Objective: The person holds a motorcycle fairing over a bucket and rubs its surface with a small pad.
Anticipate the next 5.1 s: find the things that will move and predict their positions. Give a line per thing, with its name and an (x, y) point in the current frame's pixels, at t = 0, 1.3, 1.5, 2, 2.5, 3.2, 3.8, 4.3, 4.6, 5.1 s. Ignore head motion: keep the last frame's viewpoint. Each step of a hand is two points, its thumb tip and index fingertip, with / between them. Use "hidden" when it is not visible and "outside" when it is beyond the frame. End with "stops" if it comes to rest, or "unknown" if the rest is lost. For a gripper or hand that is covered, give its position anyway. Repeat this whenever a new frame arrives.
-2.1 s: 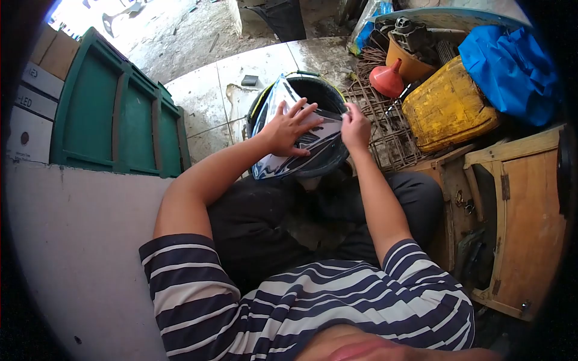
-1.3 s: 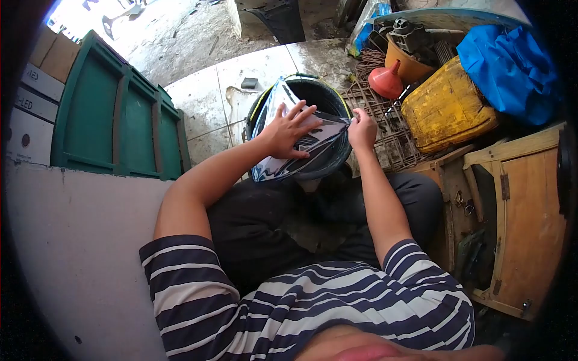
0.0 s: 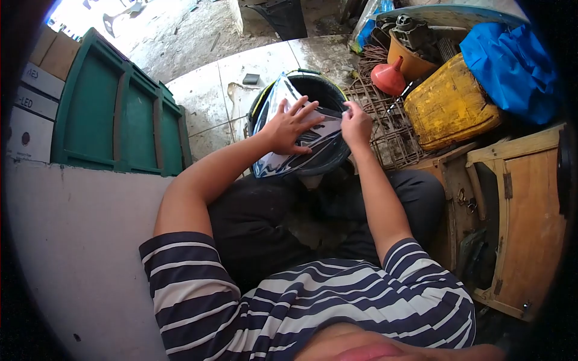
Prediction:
right hand: (346, 112)/(346, 103) (346, 109)/(348, 97) (352, 112)/(355, 101) (349, 111)/(354, 95) (351, 112)/(356, 98) (351, 113)/(356, 99) (344, 114)/(346, 100) (352, 112)/(354, 102) (357, 113)/(360, 105) (345, 112)/(347, 103)

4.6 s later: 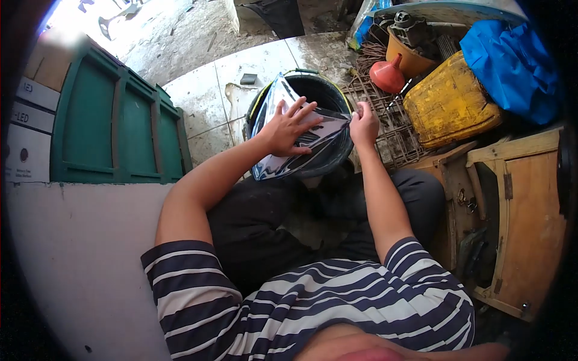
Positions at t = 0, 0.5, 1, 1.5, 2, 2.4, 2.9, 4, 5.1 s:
small sanding pad: (356, 111) (345, 111) (353, 114) (340, 113) (337, 110) (335, 109) (352, 112) (342, 111) (355, 115)
left hand: (309, 150)/(321, 118) (309, 150)/(322, 118) (311, 145)/(315, 114) (306, 144)/(315, 106) (304, 136)/(312, 108) stops
right hand: (356, 113)/(359, 104) (344, 112)/(345, 103) (352, 114)/(354, 106) (341, 113)/(341, 106) (342, 110)/(341, 98) (338, 110)/(337, 93) (350, 111)/(351, 98) (345, 110)/(342, 102) (356, 116)/(355, 105)

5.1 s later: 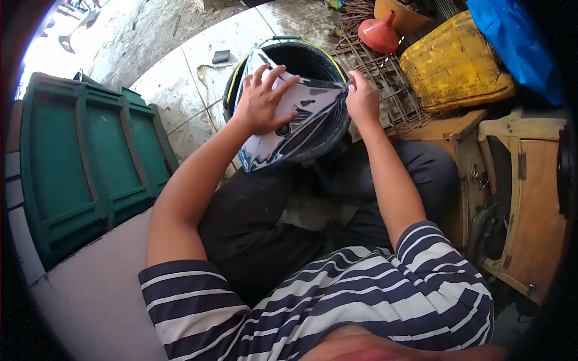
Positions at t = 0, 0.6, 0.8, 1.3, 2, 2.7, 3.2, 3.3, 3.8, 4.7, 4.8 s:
small sanding pad: (350, 84) (346, 84) (350, 83) (337, 86) (345, 88) (339, 97) (346, 88) (343, 90) (348, 87) (347, 89) (343, 92)
right hand: (351, 84)/(349, 72) (348, 85)/(346, 71) (351, 85)/(349, 71) (339, 88)/(337, 72) (347, 89)/(349, 79) (337, 96)/(342, 86) (344, 89)/(348, 80) (341, 93)/(344, 82) (346, 88)/(354, 69) (344, 93)/(349, 76) (340, 97)/(344, 80)

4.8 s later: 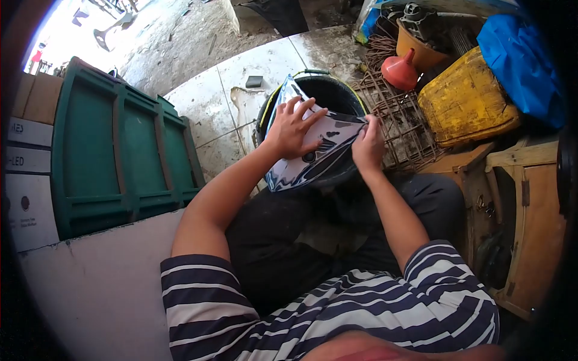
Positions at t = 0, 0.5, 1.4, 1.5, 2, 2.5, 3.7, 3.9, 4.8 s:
small sanding pad: (365, 126) (372, 115) (362, 124) (367, 122) (357, 132) (360, 128) (355, 132) (363, 123) (364, 123)
right hand: (362, 130)/(366, 115) (371, 116)/(375, 104) (365, 126)/(363, 118) (368, 124)/(366, 117) (361, 130)/(360, 122) (361, 129)/(359, 119) (357, 133)/(355, 123) (365, 124)/(363, 116) (366, 122)/(363, 117)

